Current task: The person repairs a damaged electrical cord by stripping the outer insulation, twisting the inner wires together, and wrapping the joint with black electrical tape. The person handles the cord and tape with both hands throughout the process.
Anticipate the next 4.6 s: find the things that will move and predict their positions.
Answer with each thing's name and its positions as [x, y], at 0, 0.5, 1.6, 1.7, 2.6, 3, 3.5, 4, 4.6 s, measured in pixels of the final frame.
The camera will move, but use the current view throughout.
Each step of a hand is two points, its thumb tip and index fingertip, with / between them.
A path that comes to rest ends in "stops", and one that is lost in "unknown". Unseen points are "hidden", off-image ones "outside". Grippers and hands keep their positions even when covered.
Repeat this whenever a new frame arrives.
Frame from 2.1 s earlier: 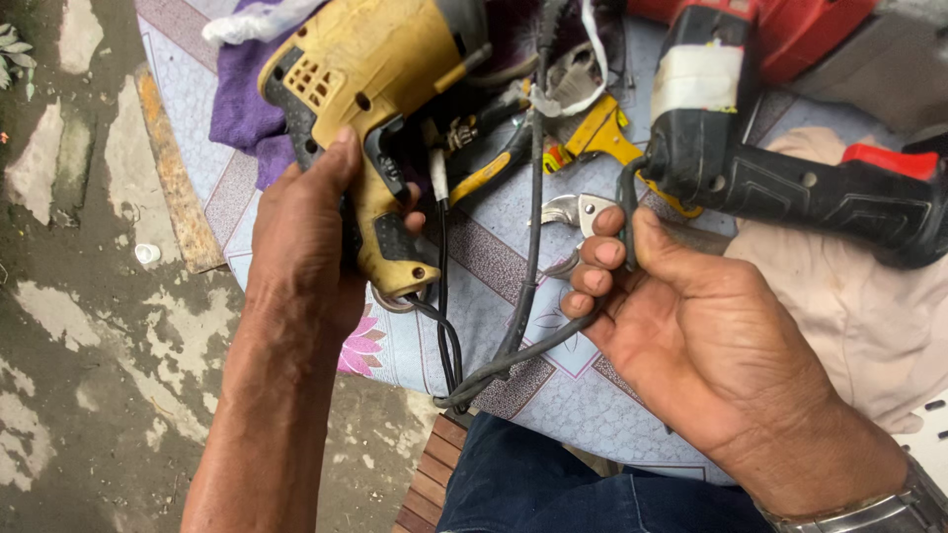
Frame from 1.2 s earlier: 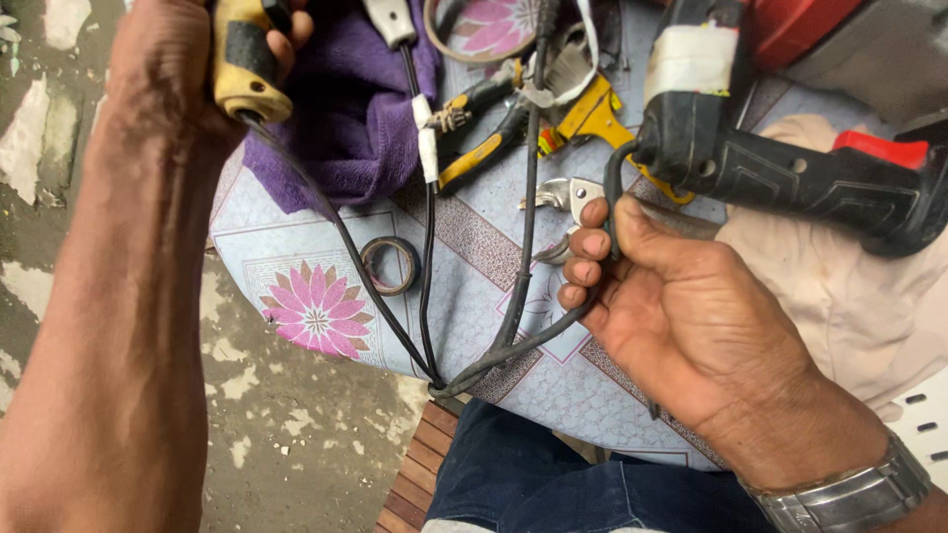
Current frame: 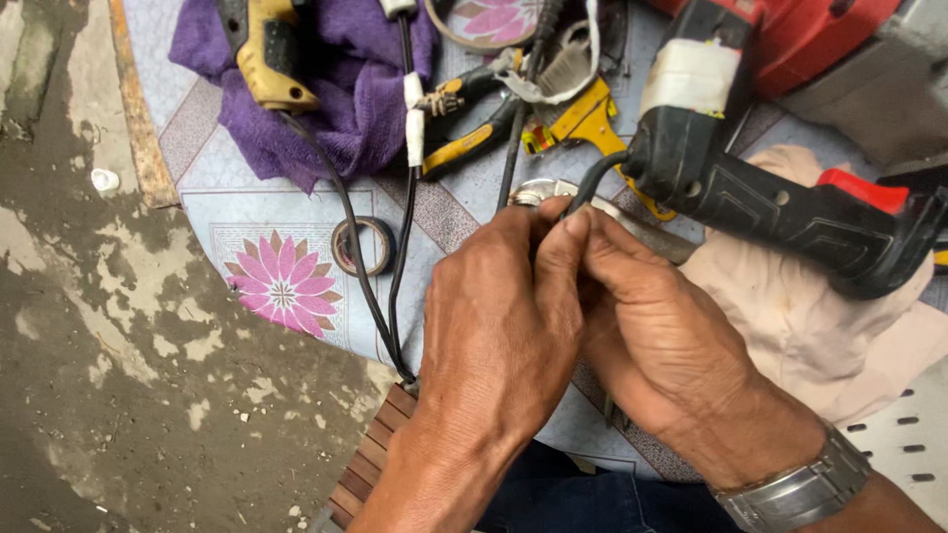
dark power cord of the red tool: [579, 195] [589, 199] [598, 179] [598, 182] [541, 222] [539, 219] [539, 221] [533, 218] [540, 210]
left hand: [571, 220]/[553, 238] [576, 224]/[565, 245] [559, 227]/[552, 231] [566, 216]/[550, 229] [503, 246]/[506, 231] [504, 238]/[508, 237] [521, 231]/[518, 229] [514, 223]/[531, 250] [535, 232]/[529, 228]
right hand: [584, 217]/[545, 216] [601, 213]/[557, 210] [601, 206]/[541, 205] [603, 206]/[540, 201] [580, 208]/[524, 207] [575, 206]/[519, 208] [562, 208]/[526, 217] [558, 209]/[530, 230] [561, 205]/[527, 218]

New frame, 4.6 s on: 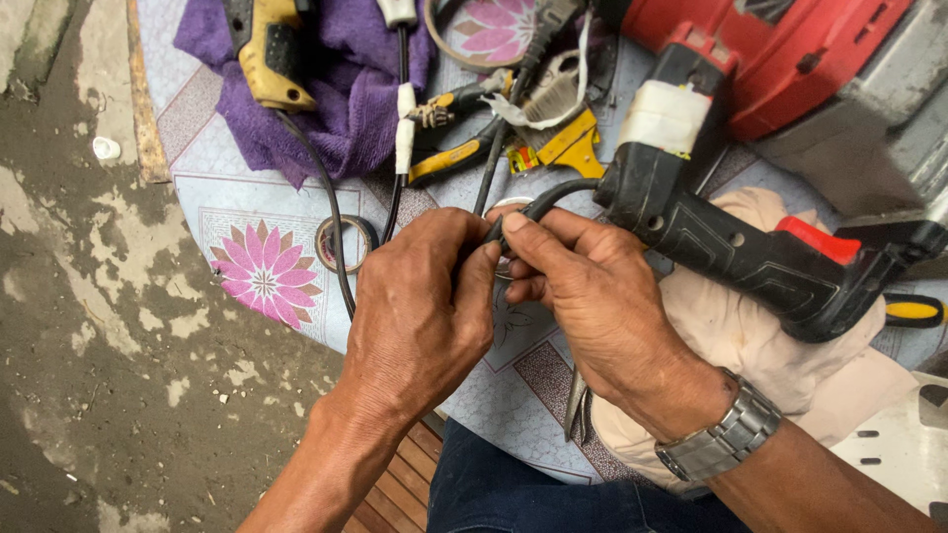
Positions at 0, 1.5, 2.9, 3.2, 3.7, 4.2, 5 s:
dark power cord of the red tool: [496, 230] [508, 248] [521, 230] [521, 233] [525, 232] [523, 230] [502, 239]
left hand: [488, 250]/[483, 246] [486, 243]/[484, 269] [495, 272]/[490, 262] [507, 265]/[496, 253] [509, 263]/[500, 230] [514, 250]/[502, 241] [328, 240]/[313, 234]
right hand: [516, 226]/[487, 235] [518, 222]/[499, 253] [556, 216]/[514, 209] [545, 203]/[507, 217] [543, 215]/[503, 226] [540, 245]/[493, 231] [555, 216]/[490, 207]

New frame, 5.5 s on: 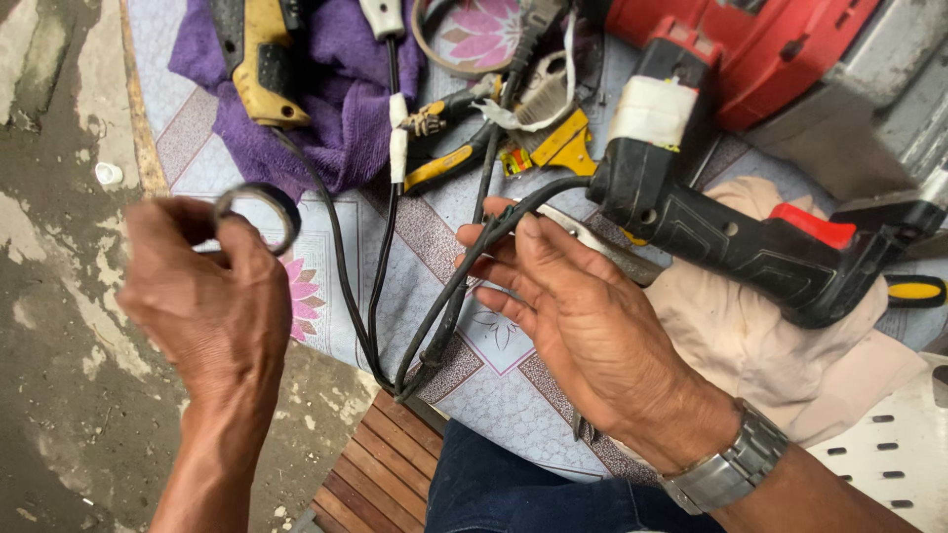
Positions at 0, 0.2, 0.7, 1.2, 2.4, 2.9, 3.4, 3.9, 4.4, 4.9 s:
roll of black electrical tape: [258, 221] [285, 168] [538, 178] [480, 151] [519, 148] [526, 153] [527, 282] [536, 284] [487, 251] [458, 272]
left hand: [210, 215]/[209, 220] [229, 165]/[219, 165] [574, 201]/[512, 107] [415, 168]/[438, 119] [479, 190]/[539, 150] [508, 195]/[520, 176] [543, 329]/[540, 303] [536, 320]/[525, 304] [492, 276]/[482, 272] [459, 299]/[450, 285]
right hand: [535, 229]/[484, 216] [542, 246]/[500, 257] [568, 184]/[573, 147] [531, 174]/[555, 63] [574, 177]/[586, 57] [572, 141]/[569, 70] [586, 262]/[582, 241] [586, 243]/[586, 265] [553, 235]/[546, 180] [523, 250]/[520, 263]

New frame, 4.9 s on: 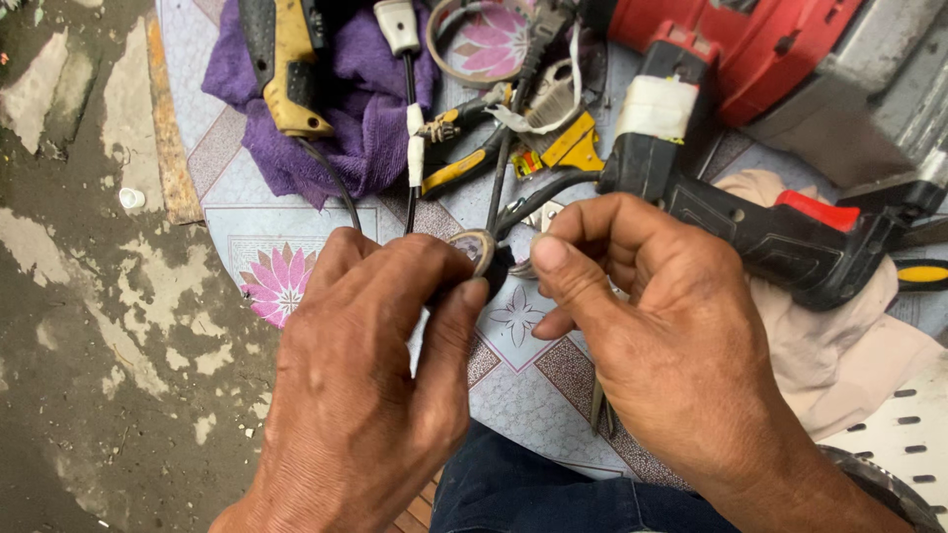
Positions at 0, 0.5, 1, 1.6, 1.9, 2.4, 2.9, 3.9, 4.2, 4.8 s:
dark power cord of the red tool: [518, 210] [518, 210] [570, 182] [534, 223] [541, 231] [550, 236] [542, 245] [556, 261] [564, 251] [552, 251]
roll of black electrical tape: [477, 262] [501, 218] [491, 190] [535, 160] [537, 160] [539, 169] [542, 180] hidden hidden [649, 254]
left hand: [477, 290]/[469, 277] [500, 256]/[493, 249] [550, 199]/[514, 190] [566, 177]/[554, 160] [568, 171]/[560, 157] [567, 184]/[576, 179] [559, 190]/[570, 195] [571, 215]/[573, 220] [581, 227]/[581, 242] [561, 218]/[565, 240]
right hand: [534, 246]/[530, 262] [533, 215]/[516, 230] [577, 197]/[551, 206] [584, 201]/[560, 207] [594, 203]/[558, 199] [591, 205]/[556, 197] [583, 219]/[535, 219] [582, 210]/[561, 209] [567, 216]/[568, 211] [589, 229]/[561, 218]

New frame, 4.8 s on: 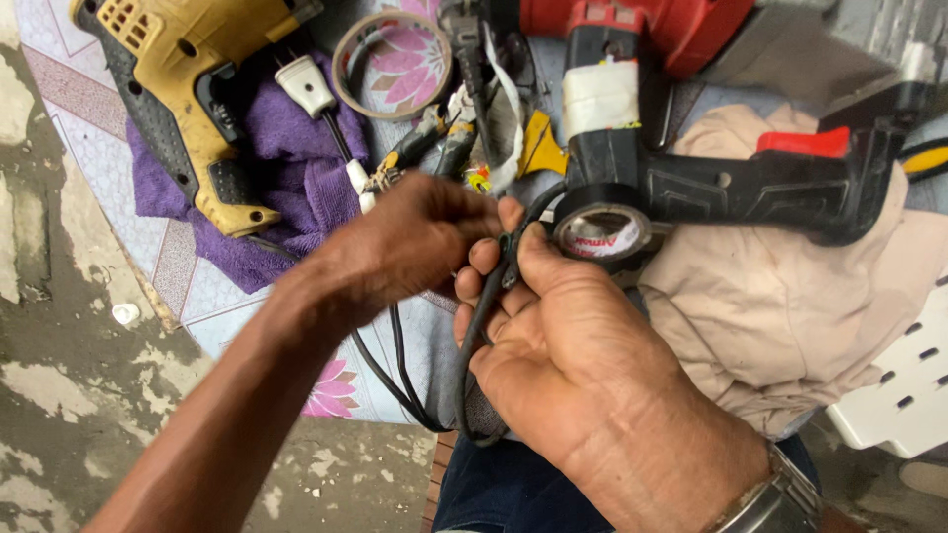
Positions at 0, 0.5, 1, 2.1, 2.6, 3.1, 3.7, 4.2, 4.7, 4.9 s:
dark power cord of the red tool: [504, 262] [503, 326] [526, 328] [543, 253] [549, 232] [546, 260] [558, 276] [566, 278] [585, 271] [588, 272]
roll of black electrical tape: [601, 231] [667, 219] [551, 248] [502, 212] [486, 229] hidden hidden [626, 278] [671, 245] [675, 223]
left hand: [499, 228]/[513, 246] [639, 199]/[680, 142] [596, 324]/[566, 247] [537, 206]/[497, 232] [525, 229]/[503, 231] [513, 217]/[503, 241] [539, 246]/[555, 267] [552, 258]/[575, 261] [582, 259]/[604, 259] [584, 262]/[616, 229]
right hand: [530, 230]/[499, 228] [516, 323]/[526, 315] [531, 252]/[514, 240] [560, 221]/[517, 225] [565, 208]/[555, 208] [567, 243]/[537, 247] [583, 254]/[555, 254] [598, 272]/[562, 269] [617, 272]/[595, 262] [626, 262]/[610, 249]

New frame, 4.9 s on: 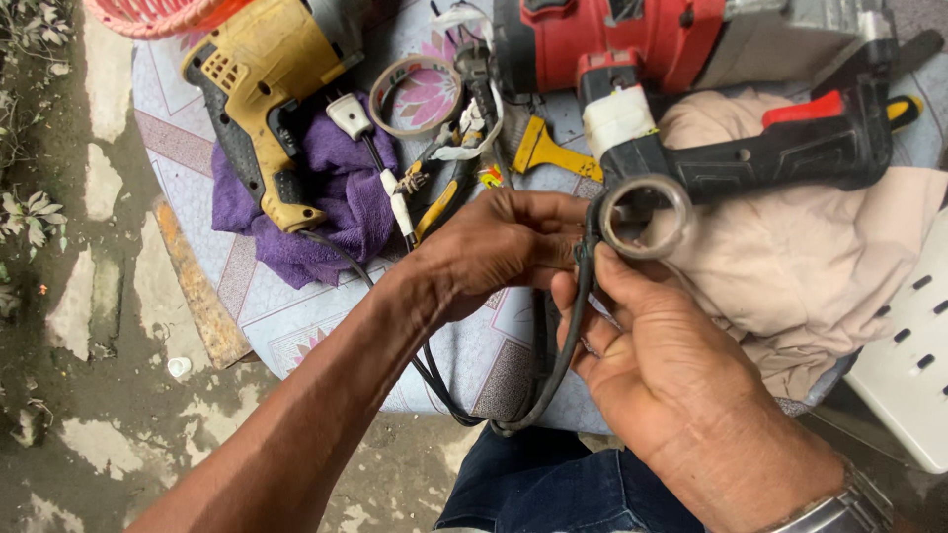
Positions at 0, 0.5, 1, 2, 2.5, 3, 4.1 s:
dark power cord of the red tool: [585, 264] [587, 276] [554, 361] [586, 261] [582, 266] [585, 273] [590, 283]
roll of black electrical tape: [646, 216] [630, 212] [611, 232] hidden hidden hidden hidden
left hand: [580, 255]/[603, 228] [638, 205]/[662, 175] [606, 253]/[624, 234] [568, 237]/[558, 263] [572, 199]/[549, 235] [565, 234]/[549, 259] [557, 262]/[541, 287]
right hand: [611, 247]/[600, 244] [606, 251]/[603, 231] [583, 277]/[573, 251] [598, 262]/[578, 271] [595, 263]/[564, 260] [596, 256]/[560, 244] [598, 286]/[579, 277]

